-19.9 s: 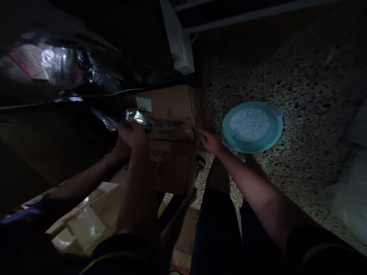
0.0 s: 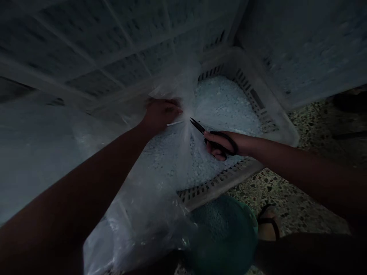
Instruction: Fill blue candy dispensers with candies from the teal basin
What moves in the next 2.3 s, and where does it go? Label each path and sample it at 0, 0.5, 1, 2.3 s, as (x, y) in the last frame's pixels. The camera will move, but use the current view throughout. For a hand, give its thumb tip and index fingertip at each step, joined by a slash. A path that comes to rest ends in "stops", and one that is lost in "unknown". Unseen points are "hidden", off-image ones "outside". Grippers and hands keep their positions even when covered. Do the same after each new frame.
black scissors: (213, 138) (209, 139) (208, 138) (205, 136)
right hand: (198, 129)/(209, 151) (194, 133)/(207, 151) (194, 136)/(208, 154) (201, 143)/(209, 152)

